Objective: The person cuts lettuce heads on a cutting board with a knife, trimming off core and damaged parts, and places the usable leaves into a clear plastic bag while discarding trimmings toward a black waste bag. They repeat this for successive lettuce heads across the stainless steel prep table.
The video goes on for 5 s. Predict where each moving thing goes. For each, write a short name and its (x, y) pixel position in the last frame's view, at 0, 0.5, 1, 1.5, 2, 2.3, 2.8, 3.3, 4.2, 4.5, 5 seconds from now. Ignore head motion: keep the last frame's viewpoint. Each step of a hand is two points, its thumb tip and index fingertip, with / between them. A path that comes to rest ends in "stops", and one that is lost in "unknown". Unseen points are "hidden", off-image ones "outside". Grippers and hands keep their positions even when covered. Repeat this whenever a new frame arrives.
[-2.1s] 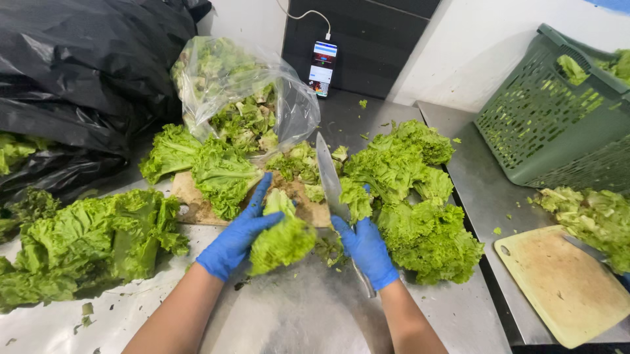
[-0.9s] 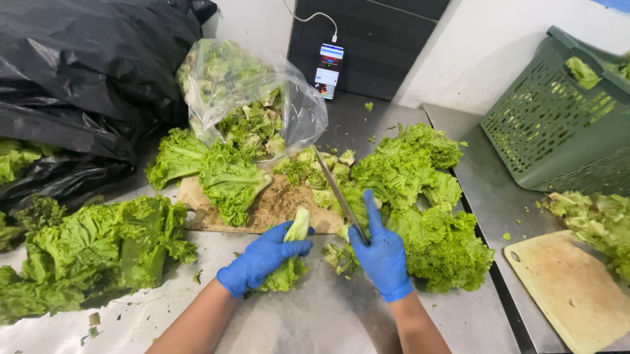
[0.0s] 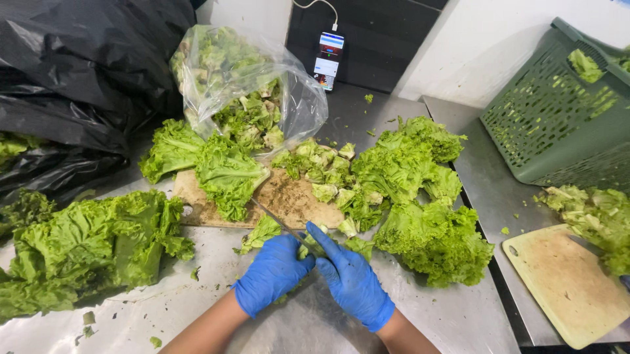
steel chef's knife: (293, 234) (295, 232) (300, 228) (332, 222) (388, 270) stops
small green lettuce head: (298, 258) (298, 267) (288, 284) (267, 241) (319, 226) (307, 220) (306, 221) (311, 226) (305, 223) stops
left hand: (313, 259)/(305, 247) (309, 265)/(298, 257) (298, 271)/(293, 259) (281, 246)/(278, 231) (321, 283)/(319, 264) (319, 250)/(308, 227) (305, 241)/(304, 220) (313, 259)/(305, 221) (312, 243)/(313, 219) (307, 245)/(305, 214) (312, 247)/(304, 220)
right hand: (316, 261)/(313, 226) (314, 259)/(310, 233) (300, 251)/(312, 237) (311, 238)/(324, 207) (327, 238)/(310, 225) (318, 244)/(329, 215) (324, 237)/(331, 229) (320, 243)/(324, 231) (337, 244)/(329, 227) (325, 247)/(323, 233) (327, 250)/(327, 227)

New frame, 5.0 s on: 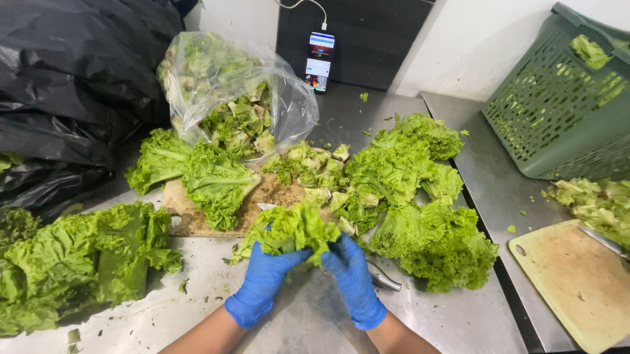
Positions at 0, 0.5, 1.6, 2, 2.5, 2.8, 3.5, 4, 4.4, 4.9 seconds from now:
small green lettuce head: (298, 231) (294, 230) (302, 230) (302, 231) (302, 232) (301, 235) (310, 232) (315, 231) (307, 228) (284, 226)
left hand: (307, 253)/(298, 225) (296, 241)/(291, 219) (290, 248)/(289, 230) (288, 241)/(291, 245) (288, 260)/(296, 253) (283, 249)/(300, 247) (299, 240)/(304, 227) (310, 240)/(309, 222) (304, 243)/(300, 224) (272, 224)/(273, 210)
right hand: (323, 255)/(323, 231) (328, 243)/(328, 231) (337, 245)/(334, 233) (334, 243)/(339, 220) (305, 251)/(328, 210) (306, 253)/(323, 215) (329, 244)/(335, 217) (333, 240)/(343, 219) (319, 243)/(326, 220) (335, 239)/(344, 215)

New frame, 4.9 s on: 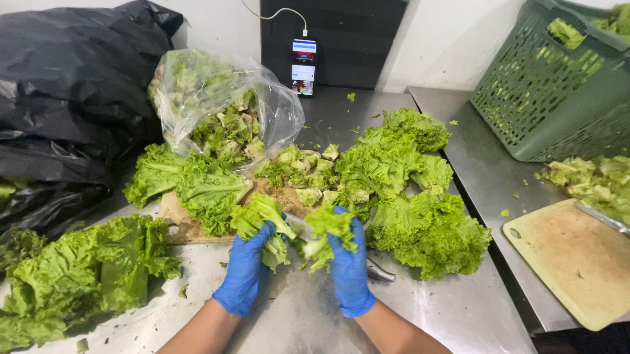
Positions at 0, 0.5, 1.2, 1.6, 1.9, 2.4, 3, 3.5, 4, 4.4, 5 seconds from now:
small green lettuce head: (281, 228) (310, 233) (307, 232) (303, 234) (300, 236) (301, 235) (307, 232) (317, 241) (302, 247) (293, 247) (264, 223)
left hand: (269, 227)/(269, 214) (302, 251)/(295, 220) (296, 240)/(294, 222) (299, 249)/(298, 228) (290, 249)/(289, 225) (286, 248)/(295, 236) (304, 248)/(303, 221) (314, 258)/(312, 233) (321, 282)/(311, 227) (299, 242)/(301, 230) (243, 211)/(252, 208)
right hand: (330, 236)/(338, 212) (314, 252)/(330, 209) (325, 236)/(334, 205) (310, 248)/(319, 213) (316, 238)/(322, 210) (328, 232)/(336, 207) (323, 239)/(332, 213) (339, 227)/(344, 202) (314, 276)/(319, 215) (351, 229)/(336, 200) (332, 258)/(329, 222)

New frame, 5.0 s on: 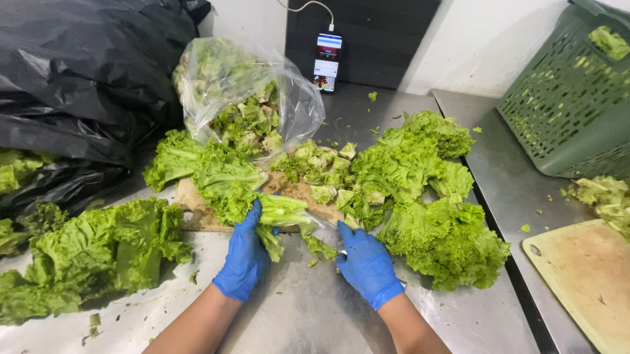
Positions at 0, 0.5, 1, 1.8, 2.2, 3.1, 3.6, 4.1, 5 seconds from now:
steel chef's knife: (330, 234) (332, 197) (301, 221) (308, 230) (325, 222) (340, 209) (337, 204) (316, 210) (314, 215)
small green lettuce head: (276, 216) (276, 216) (295, 239) (303, 256) (295, 238) outside hidden hidden hidden
broad green lettuce head: (228, 181) (228, 181) (228, 181) (228, 181) (228, 181) (228, 181) (228, 181) (228, 181) (249, 207)
left hand: (255, 203)/(265, 201) (259, 206)/(260, 198) (289, 222)/(298, 218) (303, 236)/(315, 232) (289, 225)/(295, 221) (233, 351)/(241, 346) (256, 282)/(264, 265) (235, 275)/(261, 258) (277, 232)/(262, 190)
right hand: (340, 257)/(340, 221) (339, 242)/(349, 209) (322, 251)/(327, 213) (316, 248)/(327, 229) (325, 235)/(335, 221) (336, 221)/(351, 195) (337, 226)/(349, 202) (338, 239)/(343, 236) (335, 243)/(337, 232)

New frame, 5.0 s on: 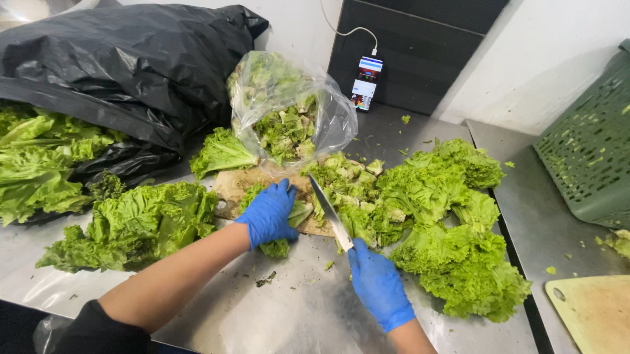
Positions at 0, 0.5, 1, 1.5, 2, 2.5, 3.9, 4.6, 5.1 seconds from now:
steel chef's knife: (335, 222) (313, 220) (302, 209) (311, 249) (318, 252) (318, 252) (332, 221) (334, 209) (320, 220)
broad green lettuce head: (276, 206) (272, 209) (270, 211) (228, 213) (237, 254) (242, 285) (235, 186) hidden hidden
fan-shaped green lettuce head: (222, 153) (222, 153) (222, 153) (222, 153) (222, 153) (222, 153) (227, 154) (252, 178) (276, 211)
left hand: (297, 234)/(289, 193) (296, 227)/(285, 206) (294, 227)/(290, 211) (244, 212)/(237, 197) (253, 228)/(270, 230) (274, 276)/(286, 279) (231, 171)/(239, 152) (263, 191)/(256, 180) (293, 234)/(285, 216)
right hand: (350, 253)/(354, 242) (328, 247)/(333, 241) (318, 242)/(320, 233) (329, 261)/(334, 248) (346, 221)/(339, 193) (335, 197)/(339, 184) (346, 257)/(350, 237) (342, 248)/(347, 232) (326, 259)/(331, 245)

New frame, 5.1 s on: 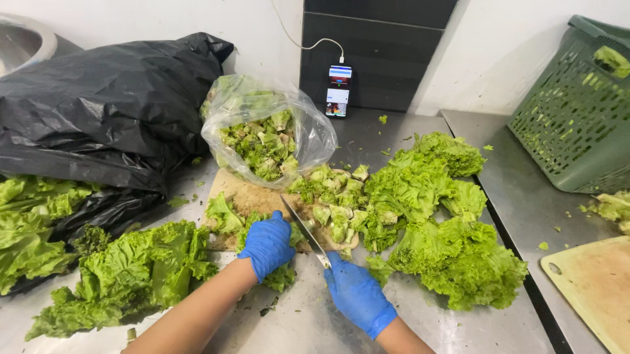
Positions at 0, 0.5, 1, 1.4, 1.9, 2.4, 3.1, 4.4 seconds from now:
steel chef's knife: (313, 241) (300, 230) (317, 231) (357, 278) stops
fan-shaped green lettuce head: (270, 231) (269, 232) (305, 254) (300, 253) (337, 221) (315, 235) (305, 243) (306, 239)
left hand: (290, 251)/(279, 235) (292, 252)/(285, 238) (310, 287)/(332, 278) (296, 284)/(333, 274) (332, 262)/(330, 241) (309, 270)/(322, 230) (323, 269)/(324, 241) (294, 254)/(301, 234)
right hand: (327, 273)/(329, 257) (325, 273)/(324, 260) (344, 254)/(342, 230) (341, 258)/(329, 253) (346, 239)/(345, 218) (326, 252)/(352, 218) (332, 266)/(344, 227) (345, 252)/(351, 245)

